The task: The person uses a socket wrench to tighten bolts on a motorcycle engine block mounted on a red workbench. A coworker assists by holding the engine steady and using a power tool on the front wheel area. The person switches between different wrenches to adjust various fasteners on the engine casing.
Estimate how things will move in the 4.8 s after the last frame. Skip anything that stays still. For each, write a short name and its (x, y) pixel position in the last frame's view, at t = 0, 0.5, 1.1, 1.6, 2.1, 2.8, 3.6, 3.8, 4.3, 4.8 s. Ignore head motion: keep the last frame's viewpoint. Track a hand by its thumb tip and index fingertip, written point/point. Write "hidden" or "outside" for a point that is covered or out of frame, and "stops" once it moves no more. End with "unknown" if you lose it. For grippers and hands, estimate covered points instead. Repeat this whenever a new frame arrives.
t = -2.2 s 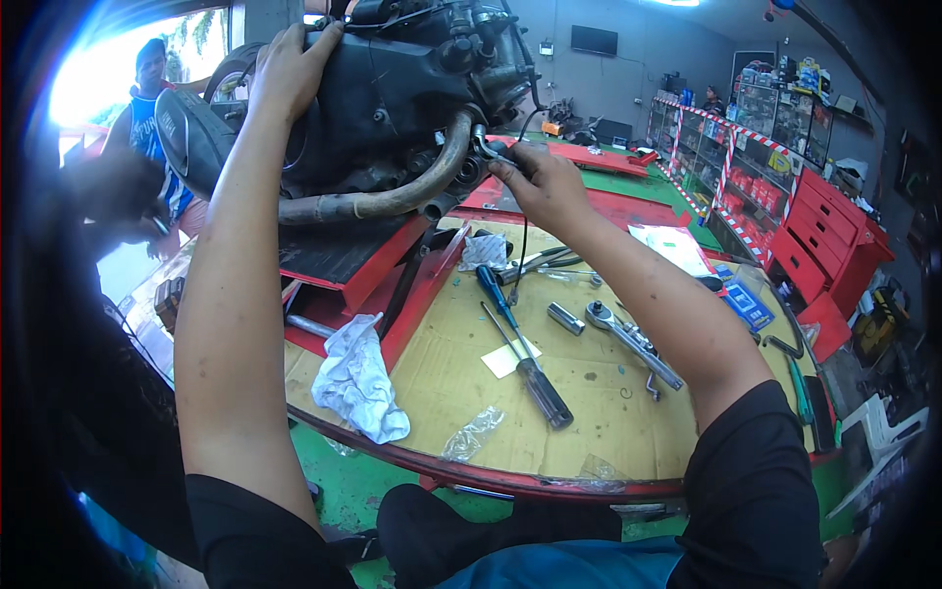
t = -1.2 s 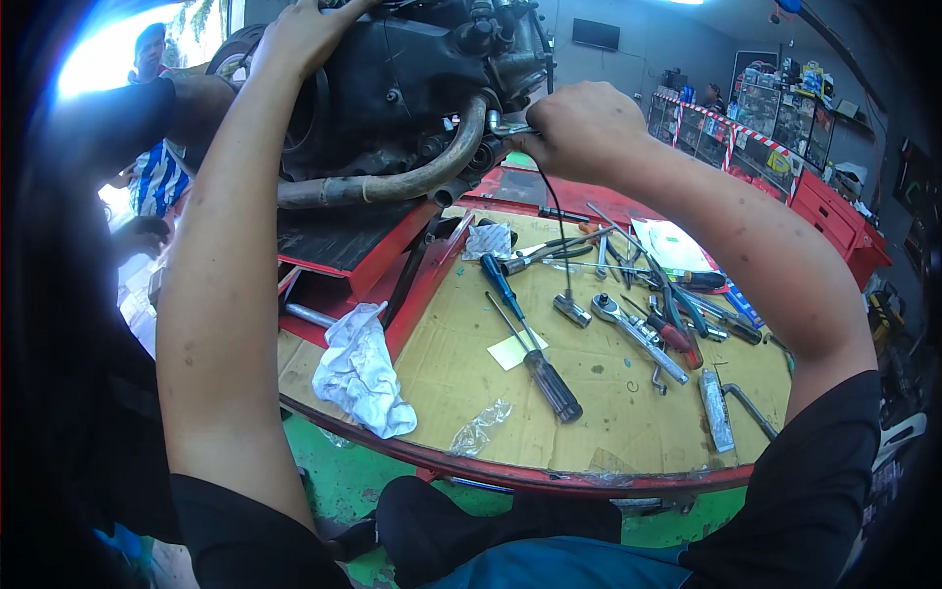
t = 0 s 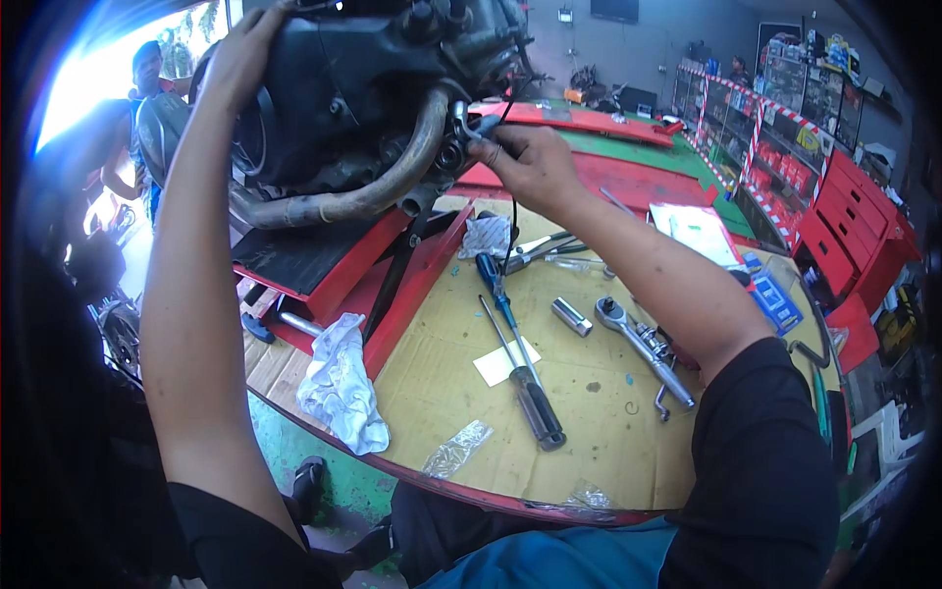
chrome L-shaped socket wrench: (477, 137) (486, 121) (481, 117) (503, 118) (511, 116) (471, 144) (411, 87) (422, 86) (445, 84) (459, 100)
left hand: (281, 20)/(282, 4) (280, 10)/(285, 6) (272, 22)/(276, 7) outside/(276, 6) (285, 4)/(288, 1) (237, 43)/(253, 20) (287, 2)/(286, 12) (287, 1)/(281, 10) (284, 1)/(274, 12) (283, 19)/(293, 3)
right hand: (463, 150)/(477, 147) (478, 147)/(515, 138) (476, 136)/(529, 127) (510, 131)/(549, 125) (510, 140)/(536, 141) (462, 170)/(495, 155) (425, 79)/(447, 56) (389, 71)/(401, 72) (453, 92)/(504, 72) (449, 118)/(507, 111)

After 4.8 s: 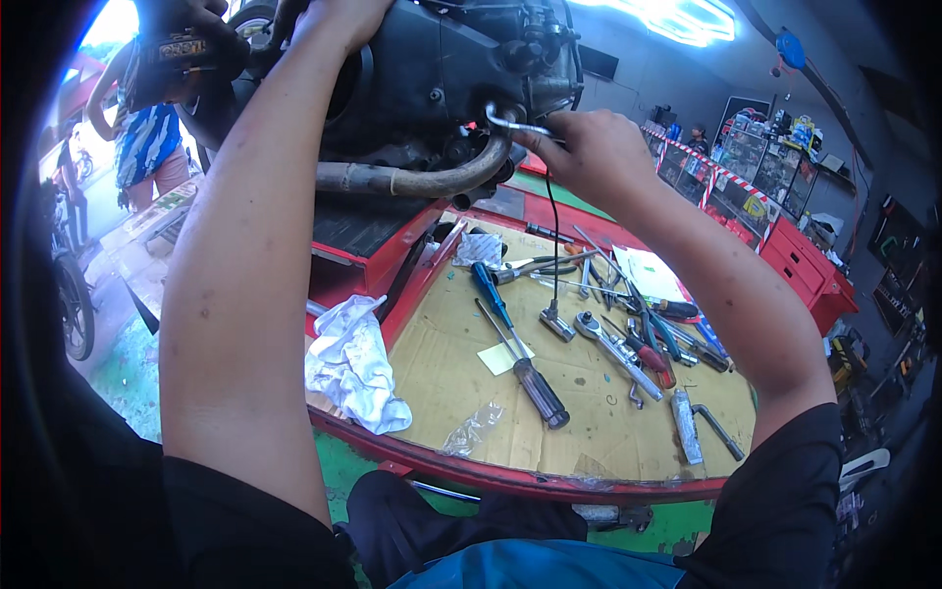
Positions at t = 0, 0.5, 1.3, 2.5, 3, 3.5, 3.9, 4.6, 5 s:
chrome L-shaped socket wrench: (525, 130) (522, 104) (505, 102) (518, 121) hidden hidden hidden hidden (501, 105)
left hand: outside (367, 4)/outside outside outside outside outside outside outside outside
right hand: (519, 141)/(556, 148) (523, 117)/(562, 89) (551, 105)/(564, 100) (539, 129)/(565, 130) (495, 74)/(497, 76) (517, 82)/(531, 81) (527, 66)/(540, 59) (567, 89)/(579, 91) (540, 90)/(547, 100)

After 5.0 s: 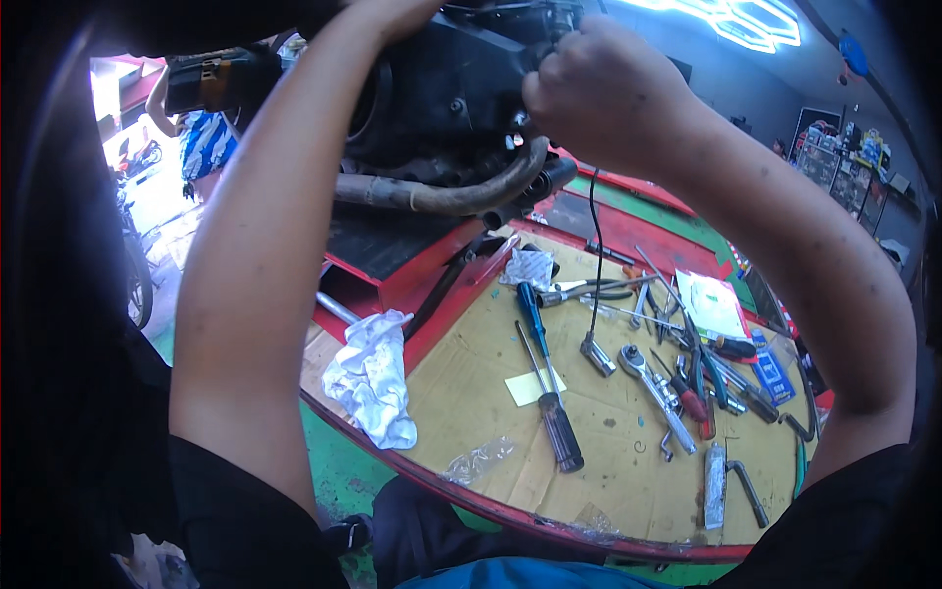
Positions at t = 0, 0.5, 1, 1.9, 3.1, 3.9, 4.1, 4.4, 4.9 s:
chrome L-shaped socket wrench: (523, 118) (521, 119) (532, 127) (611, 154) (576, 162) (569, 177) (629, 353) (622, 429) (623, 463)
right hand: (566, 98)/(575, 109) (574, 109)/(588, 110) (573, 118)/(597, 126) (612, 163)/(651, 152) (578, 168)/(615, 165) (593, 192)/(623, 189) (640, 364)/(661, 351) (640, 449)/(648, 436) (680, 501)/(685, 457)

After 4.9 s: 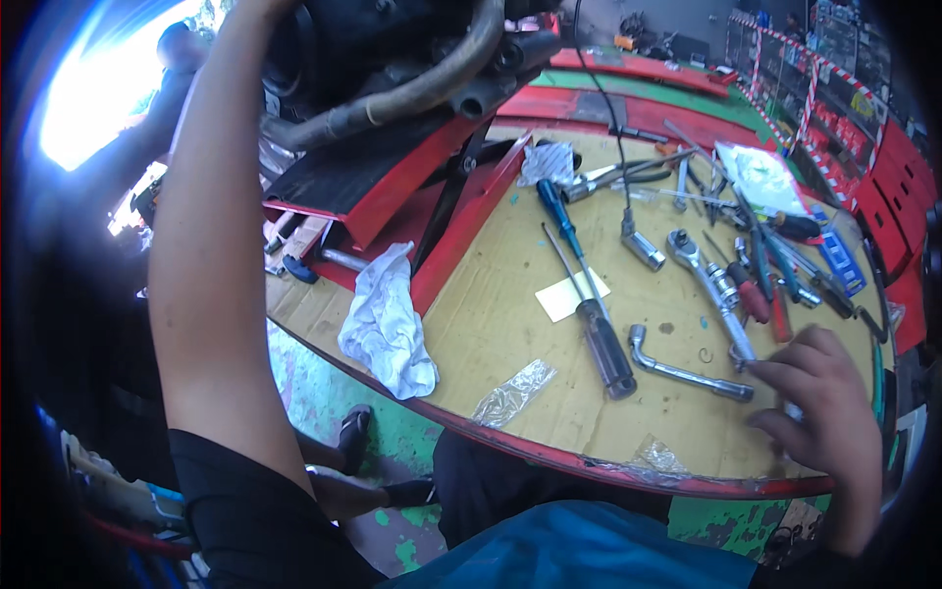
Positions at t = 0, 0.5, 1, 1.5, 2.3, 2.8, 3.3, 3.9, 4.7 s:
right hand: (756, 426)/(762, 368) (796, 443)/(798, 390) (802, 437)/(802, 389) (809, 422)/(804, 378) (814, 409)/(804, 381) (815, 406)/(802, 386) (810, 416)/(801, 387) (800, 445)/(799, 387) (798, 429)/(798, 388)

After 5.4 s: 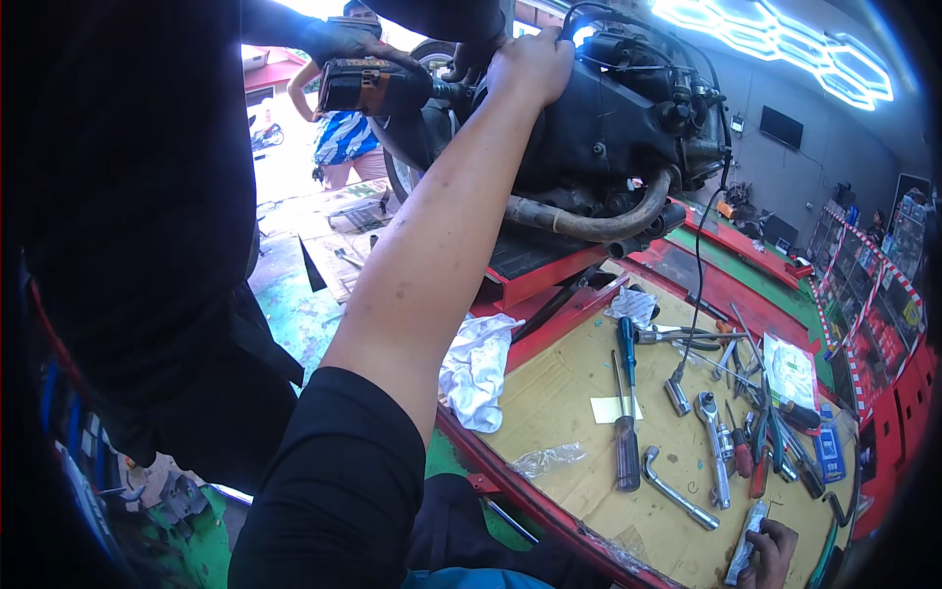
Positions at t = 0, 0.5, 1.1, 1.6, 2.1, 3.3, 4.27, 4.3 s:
left hand: (561, 40)/(553, 29) (561, 41)/(553, 27) (558, 50)/(553, 38) (536, 35)/(537, 25) (533, 42)/(529, 25) (534, 100)/(531, 74) (533, 94)/(530, 58) (532, 92)/(531, 53)
right hand: (753, 563)/(755, 534) (748, 562)/(754, 535) (739, 572)/(756, 533) (723, 578)/(748, 543) outside/(741, 547) (707, 575)/(738, 534) (727, 570)/(756, 544) (720, 562)/(751, 535)

